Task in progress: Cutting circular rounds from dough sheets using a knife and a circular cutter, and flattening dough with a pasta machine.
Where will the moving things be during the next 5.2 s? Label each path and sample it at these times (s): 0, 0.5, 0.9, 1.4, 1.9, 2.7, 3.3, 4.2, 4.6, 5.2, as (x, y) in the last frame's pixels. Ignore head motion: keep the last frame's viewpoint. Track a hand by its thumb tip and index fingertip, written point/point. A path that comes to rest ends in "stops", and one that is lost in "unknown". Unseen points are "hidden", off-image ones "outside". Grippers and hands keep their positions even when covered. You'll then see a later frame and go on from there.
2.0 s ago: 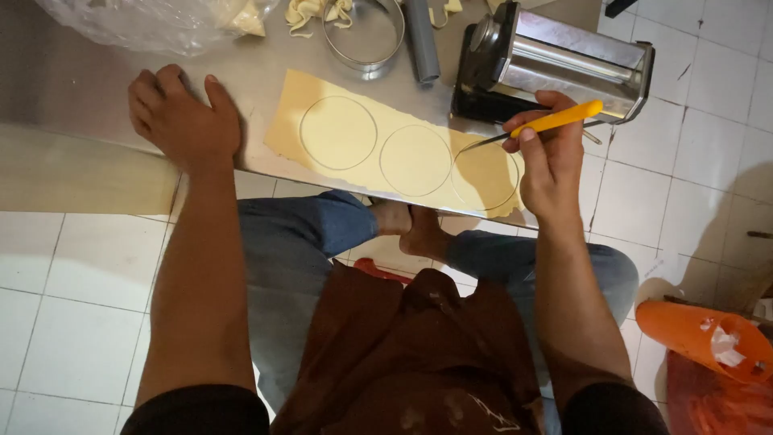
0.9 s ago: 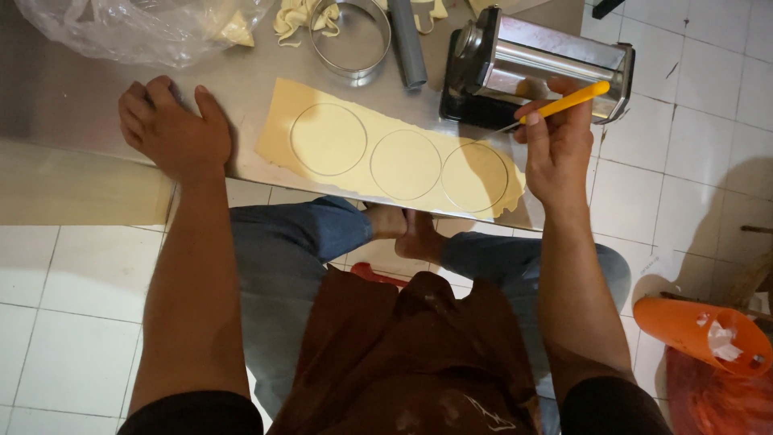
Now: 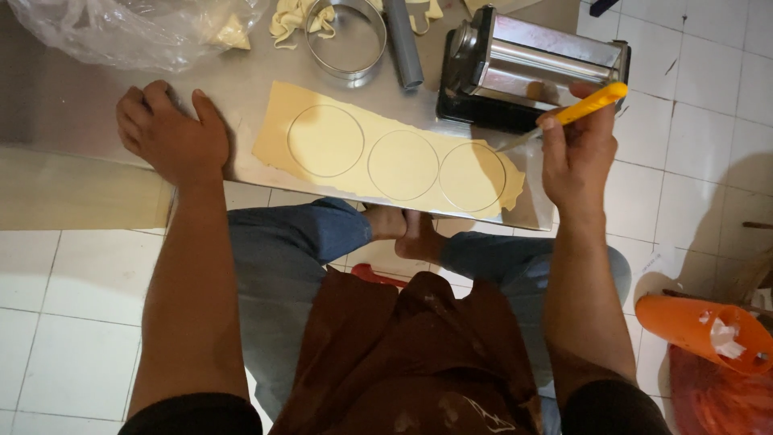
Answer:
yellow-handled knife: (565, 116) (487, 106) (417, 110) (412, 110) (414, 104) (435, 94) (451, 92) (527, 136) (437, 120) (426, 160)
right hand: (547, 115)/(571, 91) (476, 110)/(488, 77) (408, 118)/(411, 83) (403, 118)/(405, 84) (404, 108)/(410, 74) (417, 101)/(430, 65) (433, 96)/(445, 68) (512, 134)/(533, 104) (426, 127)/(437, 94) (406, 154)/(418, 154)

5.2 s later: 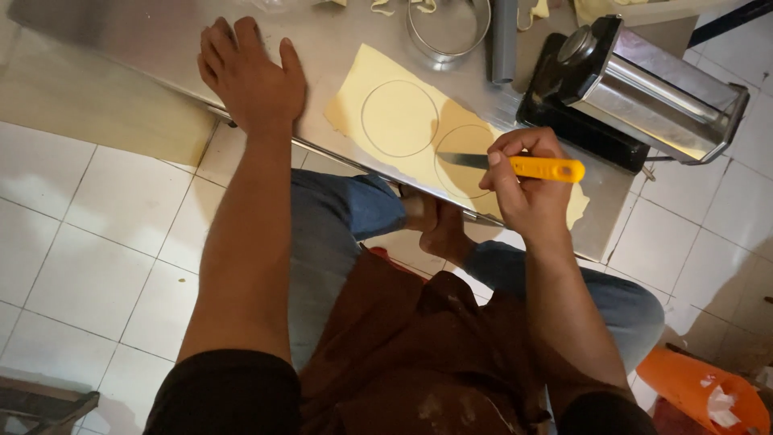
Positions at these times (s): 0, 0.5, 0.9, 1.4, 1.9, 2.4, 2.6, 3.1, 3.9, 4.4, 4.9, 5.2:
yellow-handled knife: (513, 164) (508, 165) (514, 183) (533, 197) (565, 197) (505, 147) (483, 151) (513, 97) (418, 47) (420, 37) (448, 22) (462, 25)
left hand: (283, 45)/(253, 31) (284, 46)/(254, 33) (284, 46)/(255, 34) (284, 46)/(256, 35) (285, 46)/(255, 34) (283, 47)/(254, 32) (284, 45)/(254, 31) (284, 44)/(252, 26) (284, 43)/(246, 16) (284, 43)/(250, 21) stops
right hand: (494, 152)/(506, 155) (487, 154)/(499, 156) (489, 180)/(502, 182) (508, 201)/(520, 199) (539, 197)/(547, 194) (481, 157)/(497, 143) (463, 158)/(476, 146) (500, 102)/(520, 87) (383, 56)/(399, 29) (384, 45)/(405, 22) (410, 30)/(434, 9) (429, 27)/(455, 9)

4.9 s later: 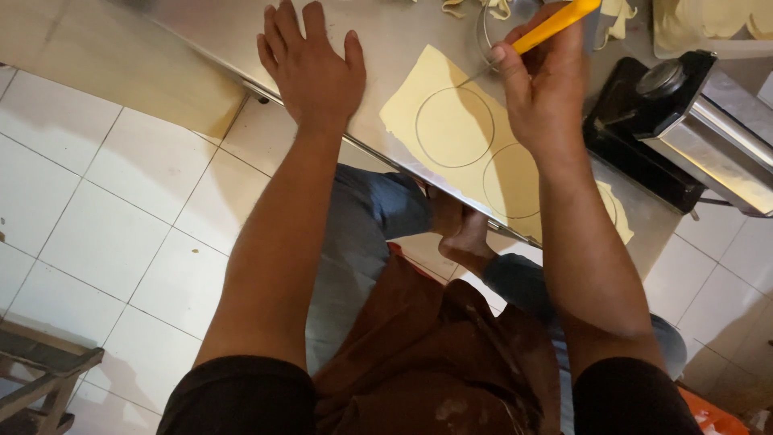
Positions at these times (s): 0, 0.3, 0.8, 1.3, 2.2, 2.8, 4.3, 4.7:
yellow-handled knife: (531, 39) (543, 43) (614, 18) (550, 25) stops
dough sheet with circles cut out: (498, 160) (498, 160) (498, 160) (498, 160) (536, 187) (586, 249) (355, 24) (361, 32)
flat dough round: (605, 213) (605, 213) (605, 213) (605, 213) (605, 213) (605, 213) (560, 205) (572, 214)
left hand: (347, 34)/(317, 9) (347, 35)/(317, 9) (348, 33)/(319, 8) (349, 36)/(318, 11) (452, 67)/(454, 62) (595, 273)/(610, 254) (372, 54)/(349, 28) (384, 57)/(355, 26)
right hand: (495, 44)/(528, 27) (513, 43)/(547, 28) outside (573, 176)/(573, 164) (651, 247)/(649, 246) (599, 257)/(609, 245) (592, 212)/(597, 216) (582, 222)/(597, 212)

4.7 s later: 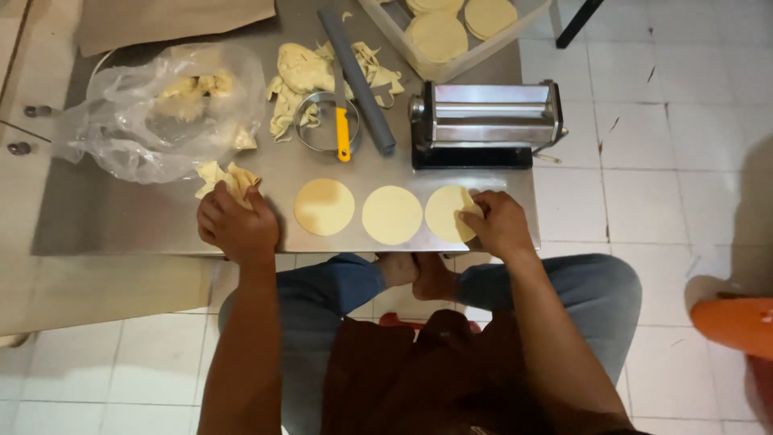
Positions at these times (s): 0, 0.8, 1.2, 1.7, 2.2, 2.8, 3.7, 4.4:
dough sheet with circles cut out: (230, 185) (225, 174) (229, 166) (227, 176) (234, 186) (239, 177) (245, 163) (242, 176)
flat dough round: (454, 214) (467, 232) (473, 242) (462, 231) (446, 225) outside hidden (497, 3)
left hand: (252, 190)/(222, 185) (258, 186)/(223, 176) (262, 180)/(226, 174) (267, 191)/(225, 177) (266, 197)/(228, 183) (266, 192)/(234, 180) (270, 181)/(240, 168) (272, 193)/(238, 177)
right hand: (462, 216)/(473, 201) (478, 223)/(482, 220) (478, 219)/(487, 213) (459, 215)/(473, 213) (456, 218)/(459, 210) outside unknown

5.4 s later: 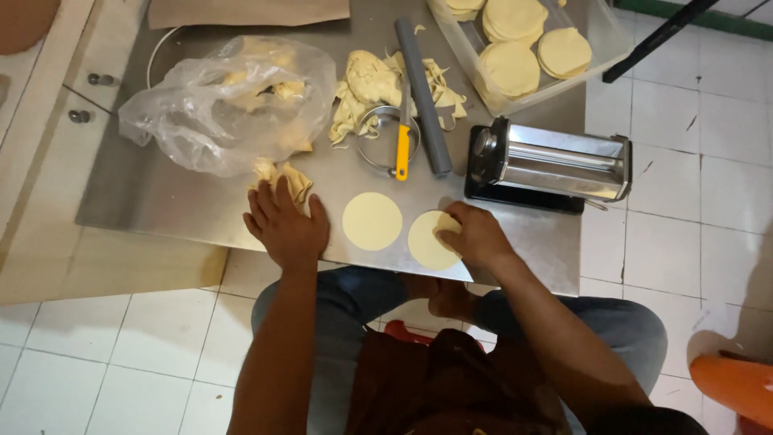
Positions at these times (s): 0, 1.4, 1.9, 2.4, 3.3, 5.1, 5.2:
flat dough round: (435, 239) hidden hidden (566, 48) (566, 48) hidden hidden
flat dough round: (372, 221) (372, 221) (372, 221) (372, 221) (377, 220) (564, 50) (564, 50)

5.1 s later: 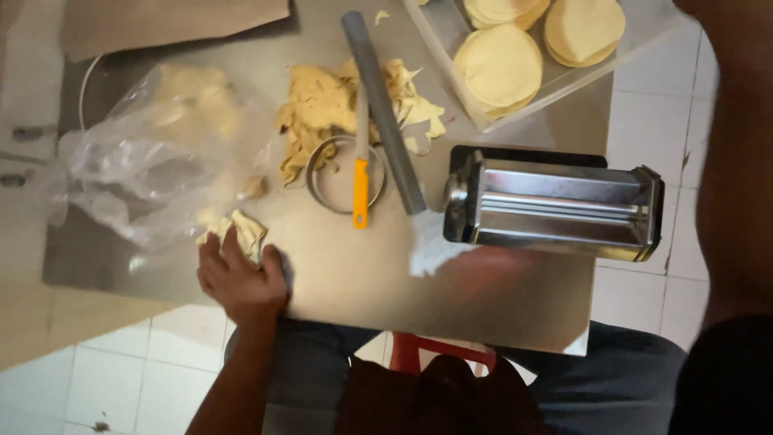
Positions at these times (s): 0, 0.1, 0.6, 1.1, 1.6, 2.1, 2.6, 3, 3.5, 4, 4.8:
yellow-handled knife: (361, 161) (361, 161) (361, 161) (361, 161) (361, 161) (361, 161) (357, 165) (376, 149) (349, 79) (327, 122) (298, 97)
dough sheet with circles cut out: (234, 233) (228, 233) (219, 238) (199, 263) (215, 265) (218, 263) (225, 264) (224, 261) (222, 262) (224, 267) (215, 271)
metal ring cutter: (345, 174) (345, 174) (345, 174) (345, 174) (345, 174) (345, 174) (337, 179) (344, 174) (307, 113) (254, 159) (254, 159)
wedge-shaped dough lump: (251, 187) (251, 187) (251, 187) (251, 187) (246, 179) (315, 253) (377, 299) stops
small crumpled dough scrap: hidden hidden (286, 113) (280, 191) (274, 262) stops
left hand: (273, 248)/(233, 229) (272, 250)/(229, 232) (264, 254)/(217, 237) (239, 270)/(186, 256) (247, 263)/(204, 249) (247, 261)/(204, 246) (242, 266)/(207, 250) (245, 263)/(213, 246) (247, 262)/(211, 247) (245, 265)/(211, 250) (231, 272)/(204, 255)
right hand: (655, 103)/(614, 64) (582, 118)/(541, 80) (316, 114)/(305, 108) (257, 250)/(215, 238) (251, 202)/(266, 182) (309, 285)/(305, 229) (360, 256)/(330, 210) (346, 230)/(350, 224) (316, 161)/(314, 137) (329, 198)/(308, 185) (265, 90)/(267, 44)

